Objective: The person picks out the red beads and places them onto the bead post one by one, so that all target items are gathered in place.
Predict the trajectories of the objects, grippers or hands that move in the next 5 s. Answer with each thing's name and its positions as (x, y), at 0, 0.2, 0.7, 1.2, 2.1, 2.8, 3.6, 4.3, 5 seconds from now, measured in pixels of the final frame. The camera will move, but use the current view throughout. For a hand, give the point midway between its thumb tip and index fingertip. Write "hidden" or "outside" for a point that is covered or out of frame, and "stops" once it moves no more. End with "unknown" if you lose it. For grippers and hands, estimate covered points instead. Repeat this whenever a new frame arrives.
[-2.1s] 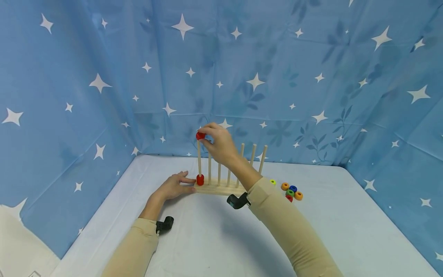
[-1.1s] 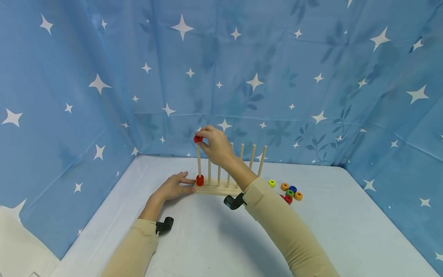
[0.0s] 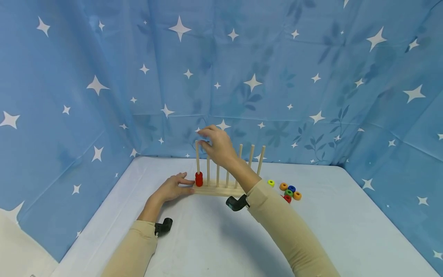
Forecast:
right hand: (201, 137) (204, 135) (217, 135) (230, 144) (254, 148) (268, 149) (275, 154) (277, 169) (275, 183)

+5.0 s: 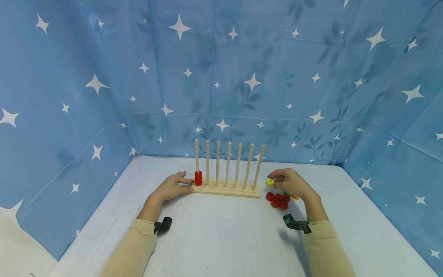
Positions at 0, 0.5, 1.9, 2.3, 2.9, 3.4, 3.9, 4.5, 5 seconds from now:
red bead: (270, 196) (270, 196) (269, 196) (267, 195) (267, 185) (267, 175) (269, 162) (268, 154) (267, 150)
right hand: (274, 183) (272, 186) (270, 195) (269, 196) (269, 186) (268, 176) (269, 161) (269, 154) (269, 150)

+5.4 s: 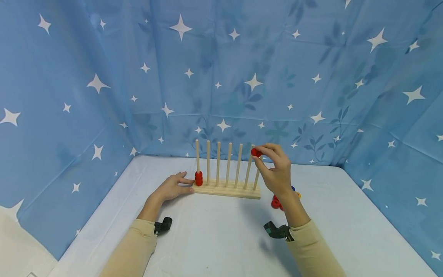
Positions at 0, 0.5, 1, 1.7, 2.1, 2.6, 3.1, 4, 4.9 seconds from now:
red bead: (255, 152) (245, 153) (232, 145) (218, 139) (211, 138) (205, 137) (201, 137) (198, 140) (196, 140)
right hand: (257, 152) (247, 153) (233, 146) (219, 138) (211, 137) (206, 137) (201, 137) (199, 140) (197, 140)

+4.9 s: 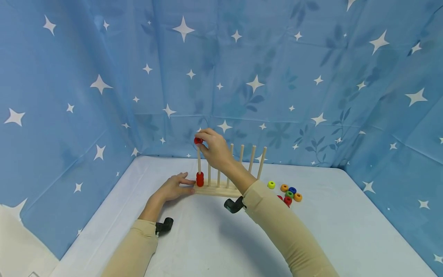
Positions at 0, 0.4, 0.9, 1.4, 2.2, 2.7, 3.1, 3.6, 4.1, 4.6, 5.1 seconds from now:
red bead: (198, 141) (198, 141) (198, 149) (200, 171) stops
right hand: (199, 141) (198, 140) (199, 140) (201, 138) (214, 144) (223, 153) (230, 155) (243, 151) (255, 149) (268, 149) (275, 151)

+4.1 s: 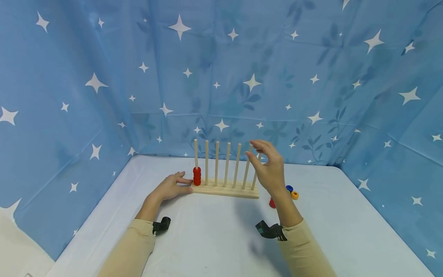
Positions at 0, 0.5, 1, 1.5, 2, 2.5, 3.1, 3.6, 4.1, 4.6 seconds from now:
right hand: (252, 148) (265, 147) (272, 150) (278, 154) (277, 166) (278, 175) (277, 185) (277, 191) (277, 195) (274, 190)

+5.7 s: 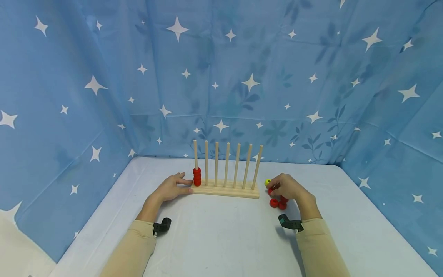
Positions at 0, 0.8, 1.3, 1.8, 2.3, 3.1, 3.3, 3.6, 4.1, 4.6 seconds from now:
red bead: (271, 192) (268, 176) (270, 167) (270, 160) (270, 155) (264, 148) (259, 147) (251, 149) (236, 151) (221, 144)
right hand: (273, 193) (270, 177) (269, 168) (270, 161) (271, 155) (266, 147) (262, 148) (253, 149) (238, 151) (221, 145)

